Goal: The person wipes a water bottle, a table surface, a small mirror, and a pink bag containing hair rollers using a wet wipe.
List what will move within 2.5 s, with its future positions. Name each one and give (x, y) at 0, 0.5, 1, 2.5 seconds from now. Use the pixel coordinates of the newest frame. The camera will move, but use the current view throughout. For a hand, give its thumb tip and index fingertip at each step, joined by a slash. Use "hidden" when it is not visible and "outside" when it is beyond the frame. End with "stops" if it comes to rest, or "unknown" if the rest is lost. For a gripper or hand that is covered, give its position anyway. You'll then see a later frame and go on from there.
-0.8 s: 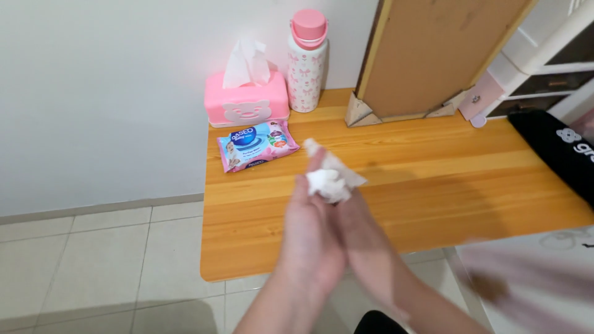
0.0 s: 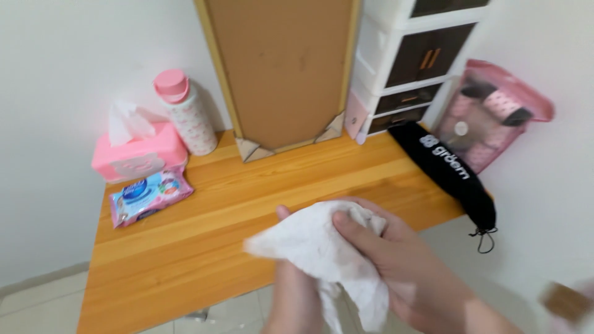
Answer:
white wet wipe: (325, 252) (440, 227) (357, 246) (225, 214)
left hand: (288, 223)/(322, 219) (387, 211)/(418, 194) (300, 221)/(330, 202) (148, 239)/(170, 236)
right hand: (347, 217)/(322, 223) (422, 208)/(406, 191) (383, 241)/(372, 231) (216, 202)/(215, 188)

